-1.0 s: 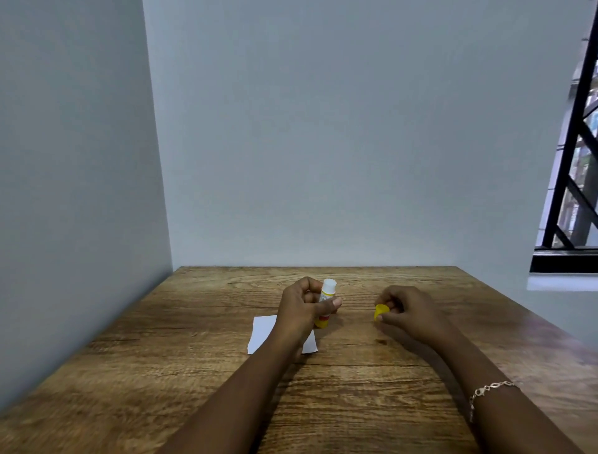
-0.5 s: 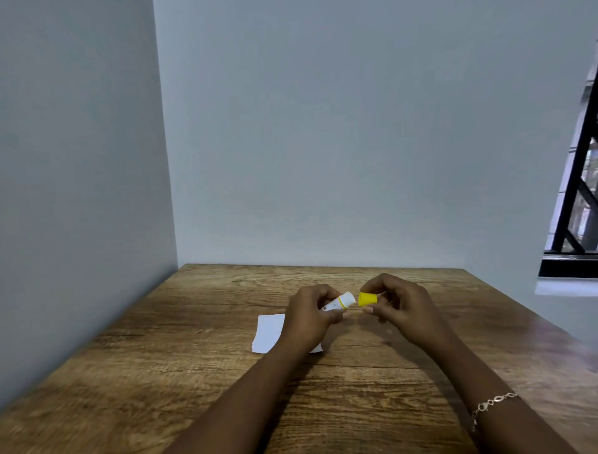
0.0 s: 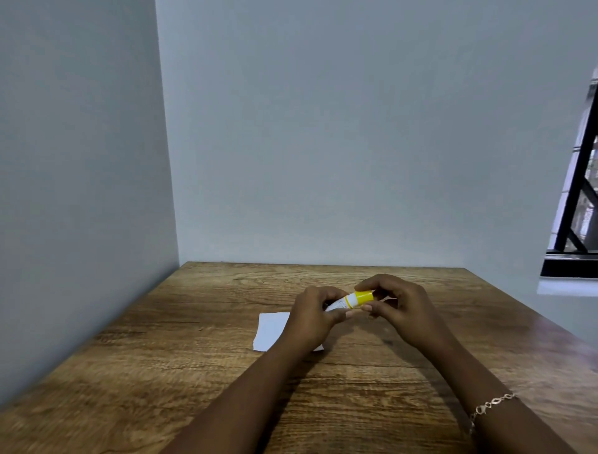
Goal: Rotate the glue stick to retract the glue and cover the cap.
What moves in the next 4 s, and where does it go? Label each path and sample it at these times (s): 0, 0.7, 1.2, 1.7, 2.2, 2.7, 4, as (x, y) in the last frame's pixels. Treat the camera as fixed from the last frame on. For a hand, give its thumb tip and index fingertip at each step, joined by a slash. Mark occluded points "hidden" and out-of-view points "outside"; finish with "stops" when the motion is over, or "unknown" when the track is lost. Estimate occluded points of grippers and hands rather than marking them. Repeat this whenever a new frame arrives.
white and yellow glue stick: (338, 305) (338, 304) (340, 304) (342, 305) (334, 305) (346, 301) (362, 318)
left hand: (353, 309)/(352, 296) (353, 308)/(354, 296) (351, 308)/(353, 302) (353, 307)/(354, 297) (349, 310)/(346, 306) (351, 301)/(351, 293) (324, 316)/(314, 305)
right hand: (364, 305)/(356, 292) (356, 306)/(353, 296) (353, 298)/(355, 301) (355, 292)/(361, 314) (349, 298)/(349, 292) (359, 284)/(368, 317) (352, 298)/(366, 301)

